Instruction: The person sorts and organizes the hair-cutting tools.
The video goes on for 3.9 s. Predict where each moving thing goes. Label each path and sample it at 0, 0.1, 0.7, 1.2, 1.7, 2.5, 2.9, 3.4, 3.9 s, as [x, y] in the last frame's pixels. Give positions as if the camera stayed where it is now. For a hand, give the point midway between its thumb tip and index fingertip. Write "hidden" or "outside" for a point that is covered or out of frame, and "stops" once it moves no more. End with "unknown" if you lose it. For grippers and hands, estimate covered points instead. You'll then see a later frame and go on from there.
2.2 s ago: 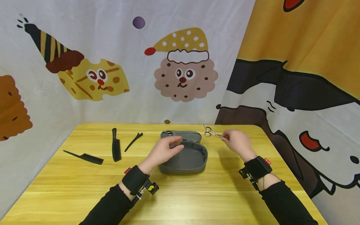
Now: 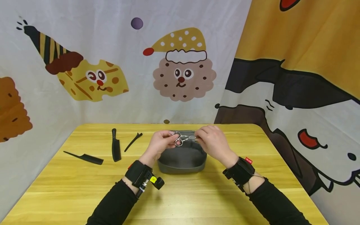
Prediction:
silver hair-cutting scissors: [187, 138] [187, 138] [184, 136] [171, 133] [165, 135] [162, 136] [162, 138] stops
left hand: [179, 138] [179, 138] [173, 136] [161, 134] [155, 136] [152, 137] stops
right hand: [196, 138] [196, 139] [196, 134] [207, 127] [207, 132] [202, 135] [201, 134] stops

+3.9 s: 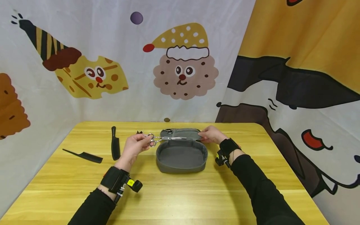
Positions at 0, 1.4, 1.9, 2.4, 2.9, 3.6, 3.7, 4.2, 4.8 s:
silver hair-cutting scissors: [163, 139] [151, 133] [149, 134] [150, 134] [151, 135] [152, 134] [152, 134] [152, 134] [157, 134]
left hand: [152, 139] [141, 134] [137, 135] [138, 135] [140, 136] [140, 134] [140, 134] [140, 134] [146, 135]
right hand: [200, 134] [203, 125] stops

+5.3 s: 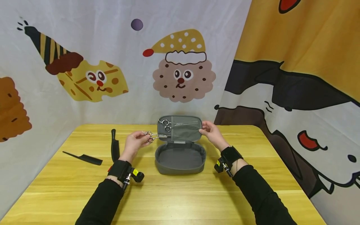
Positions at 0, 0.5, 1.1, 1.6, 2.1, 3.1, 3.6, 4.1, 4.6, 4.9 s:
silver hair-cutting scissors: [160, 136] [162, 136] [164, 136] [165, 137] [167, 136] [171, 137] [173, 137] stops
left hand: [150, 136] [151, 137] [153, 137] [154, 136] [156, 136] [160, 136] [162, 136] stops

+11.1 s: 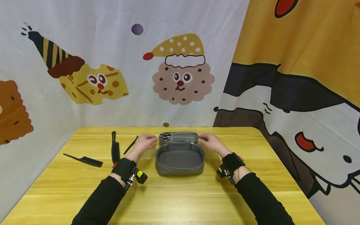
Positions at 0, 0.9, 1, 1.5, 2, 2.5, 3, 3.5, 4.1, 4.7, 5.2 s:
black wide comb with rounded handle: [115, 149] [115, 149] [115, 149] [115, 149] [115, 149] [116, 146] [116, 146] [115, 146] [117, 129] [135, 123] [151, 125]
left hand: [157, 138] [136, 140] [133, 140] [120, 142] [115, 149] [114, 151] [114, 153] [114, 154] [116, 143] [134, 137] [151, 141]
right hand: [199, 139] [206, 137] [207, 137] [203, 136] [194, 136] [186, 138] [181, 140] [178, 140] [177, 139] [179, 137] [180, 135]

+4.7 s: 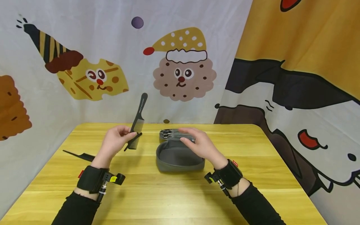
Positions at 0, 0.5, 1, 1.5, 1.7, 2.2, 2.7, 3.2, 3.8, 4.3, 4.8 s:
black wide comb with rounded handle: [138, 122] [155, 126] [166, 129] [177, 136] [178, 139] [179, 139] [181, 135] [183, 141] [186, 147] [184, 151] [181, 153]
left hand: [134, 135] [152, 138] [160, 141] [171, 148] [173, 151] [176, 151] [167, 142] [160, 144] [158, 148] [159, 154] [157, 155]
right hand: [180, 135] [182, 133] [183, 130] [184, 122] [183, 123] [182, 126] [181, 125] [178, 132] [177, 139] [177, 143] [174, 146]

